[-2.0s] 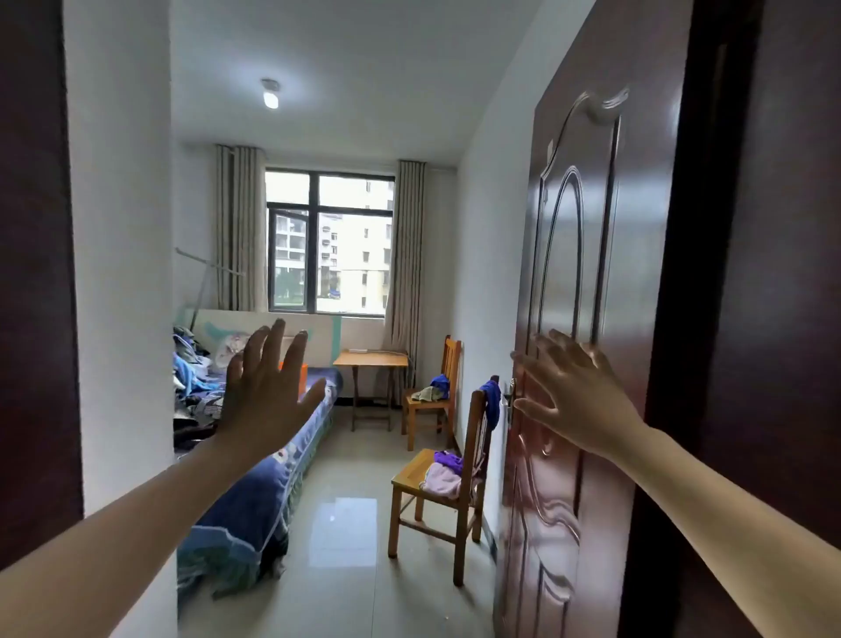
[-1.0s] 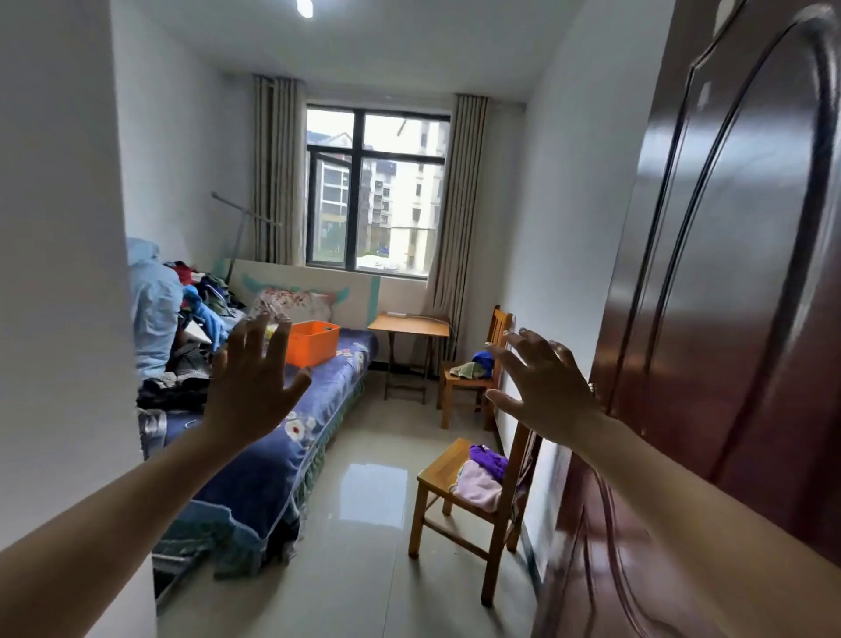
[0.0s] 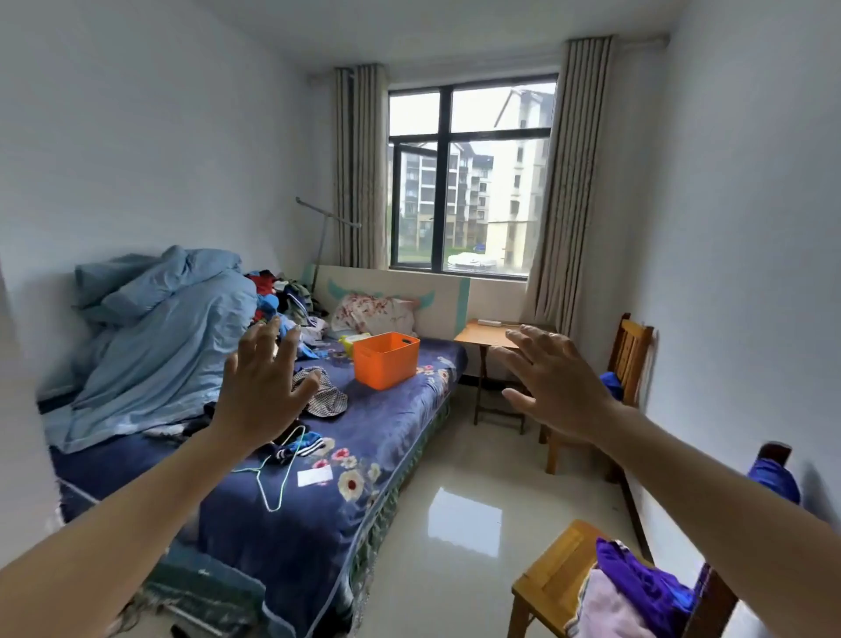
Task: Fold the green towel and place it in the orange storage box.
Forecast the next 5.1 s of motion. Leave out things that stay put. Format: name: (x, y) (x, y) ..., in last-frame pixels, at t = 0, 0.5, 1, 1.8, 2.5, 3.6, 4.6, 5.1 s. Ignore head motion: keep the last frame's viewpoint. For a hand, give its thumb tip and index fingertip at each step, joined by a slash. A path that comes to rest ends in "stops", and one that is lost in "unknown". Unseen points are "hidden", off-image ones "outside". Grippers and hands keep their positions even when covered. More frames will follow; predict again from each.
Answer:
left hand: (318, 373)/(293, 341) (401, 351)/(387, 336) (428, 326)/(416, 315) (477, 318)/(475, 307) (501, 313)/(499, 307) (549, 346)/(548, 348) (566, 372)/(566, 377) (566, 386)/(566, 390)
right hand: (511, 404)/(505, 354) (513, 361)/(509, 330) (487, 348)/(488, 334) (519, 327)/(526, 327) (545, 322)/(546, 316) (582, 358)/(588, 358) (580, 383)/(588, 389) (585, 397)/(594, 403)

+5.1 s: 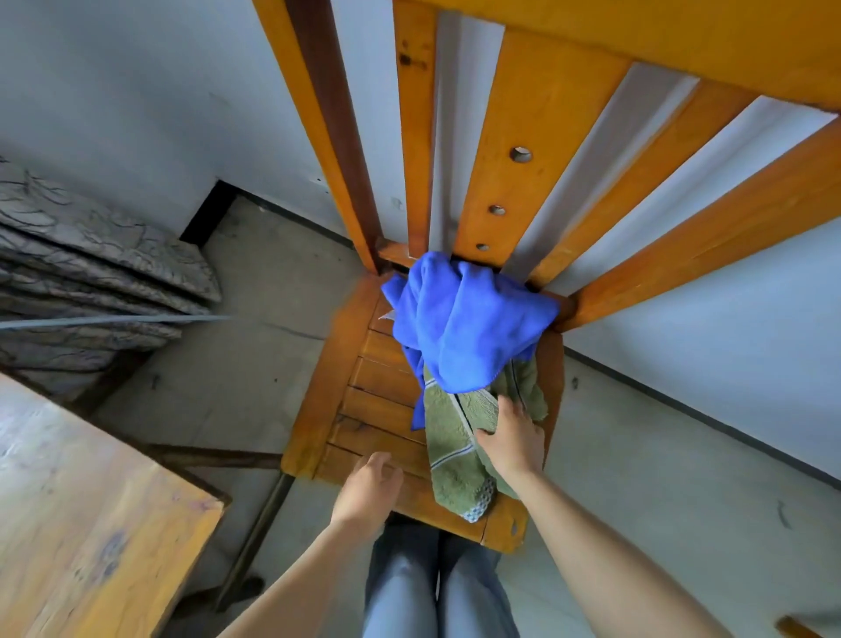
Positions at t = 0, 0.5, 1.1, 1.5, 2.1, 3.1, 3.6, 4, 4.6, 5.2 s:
green striped towel: (476, 437) (485, 443) (570, 511) hidden hidden (477, 496) (386, 585) outside hidden hidden
left hand: (396, 463)/(386, 446) (397, 480)/(388, 458) (406, 450)/(377, 383) unknown
right hand: (478, 422)/(498, 394) (537, 426)/(538, 407) outside/(821, 147) unknown

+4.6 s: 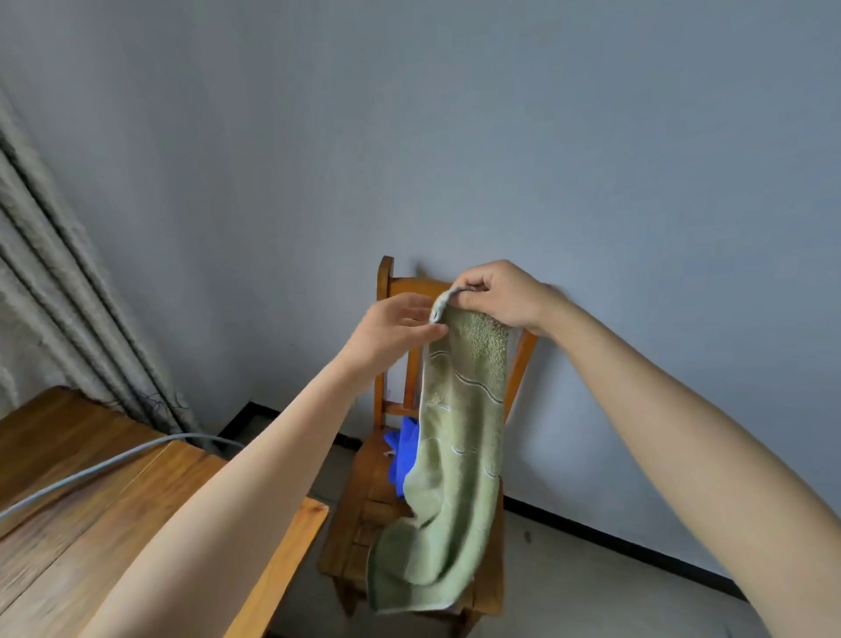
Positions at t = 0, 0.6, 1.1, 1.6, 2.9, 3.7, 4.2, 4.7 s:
green striped towel: (456, 454) (464, 383) (492, 300) (607, 512) (565, 419) (489, 529) (451, 536) (452, 542)
left hand: (447, 328)/(443, 307) (426, 228)/(435, 229) (357, 116)/(382, 131) (449, 495)/(481, 504) (397, 323)/(446, 325) (396, 559)/(402, 559) (367, 532)/(371, 534) (391, 516)/(397, 517)
right hand: (446, 301)/(445, 307) (536, 370)/(534, 363) (629, 179)/(646, 177) (682, 410)/(682, 406) (641, 260)/(644, 261) (553, 487)/(552, 484) (488, 488)/(491, 488) (471, 495)/(473, 493)

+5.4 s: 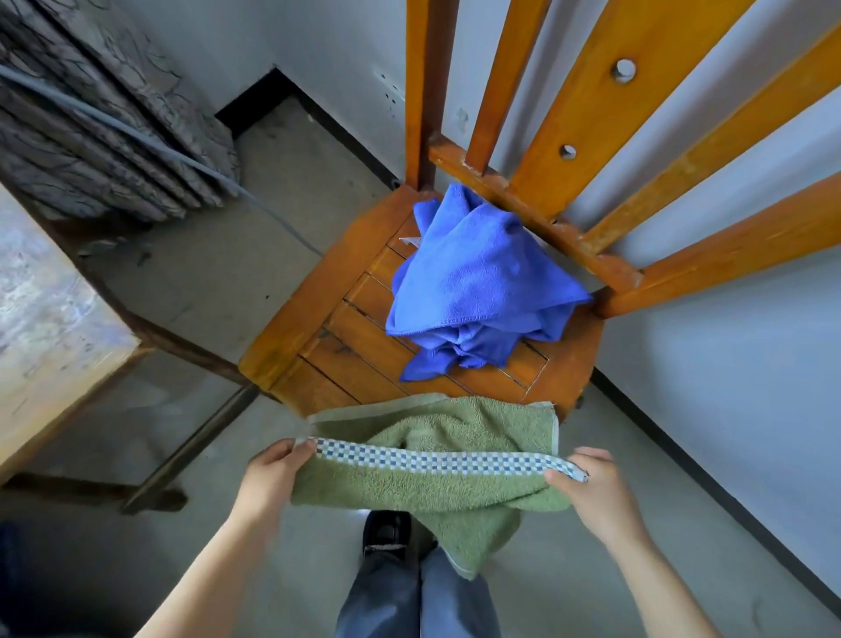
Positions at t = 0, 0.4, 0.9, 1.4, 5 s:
green striped towel: (440, 467) (440, 458) (440, 448) (439, 460) (401, 525)
left hand: (315, 441)/(318, 453) (310, 403)/(311, 401) (332, 388)/(335, 403) (322, 449)/(324, 457) outside/(109, 580)
right hand: (546, 469)/(555, 483) (546, 402)/(549, 411) (525, 371)/(536, 379) (538, 455)/(548, 470) (807, 519)/outside

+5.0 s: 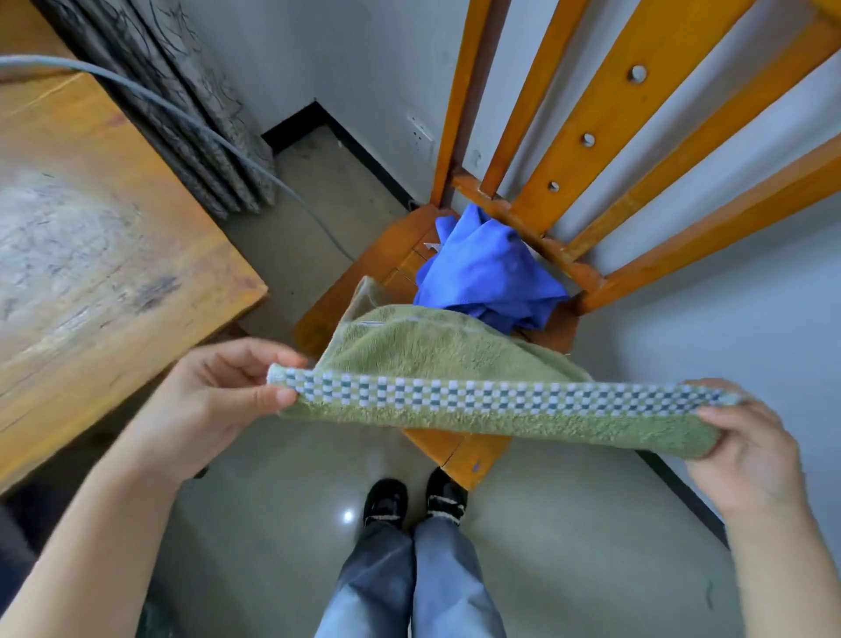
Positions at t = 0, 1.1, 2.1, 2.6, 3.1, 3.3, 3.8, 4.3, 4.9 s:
green striped towel: (453, 375) (438, 407) (471, 416) (510, 418) (463, 417) (461, 419) (459, 417) (475, 423) outside
left hand: (293, 425)/(309, 383) (350, 358)/(324, 338) (412, 444)/(414, 420) (425, 427)/(429, 401) (405, 377)/(424, 384) (419, 409)/(408, 380) (435, 464)/(452, 440) (437, 445)/(458, 426) (608, 358)/(753, 288)
right hand: (683, 410)/(693, 402) (518, 404)/(548, 390) (556, 424)/(564, 428) (574, 412)/(589, 417) (425, 427)/(431, 421) (477, 437)/(471, 432) (495, 466)/(471, 441) (523, 451)/(499, 444) unknown

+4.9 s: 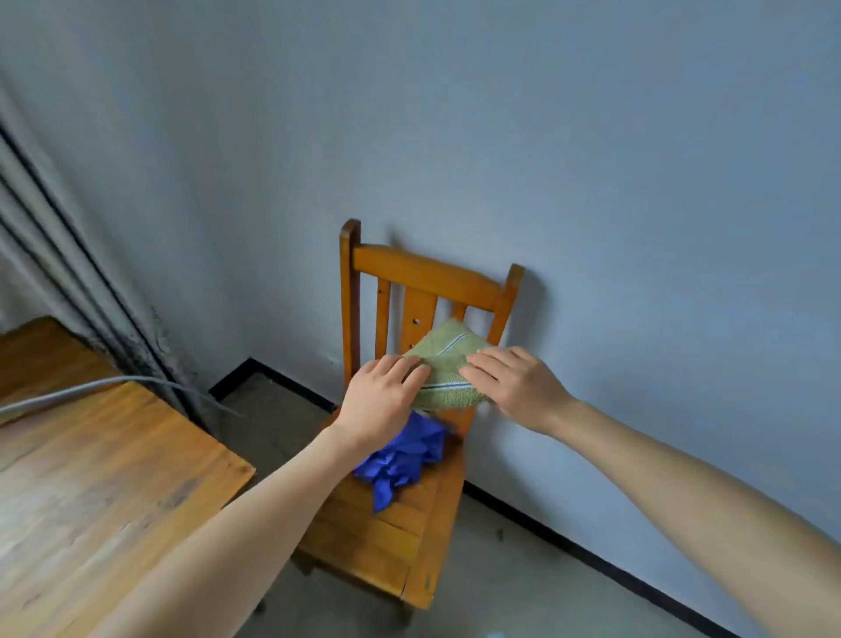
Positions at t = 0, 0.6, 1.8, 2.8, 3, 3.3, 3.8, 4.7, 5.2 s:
green striped towel: (447, 368) (442, 259) hidden hidden hidden hidden hidden hidden hidden
left hand: (400, 408)/(418, 376) (384, 326)/(405, 268) unknown
right hand: (482, 360)/(469, 371) (461, 257)/(449, 255) unknown

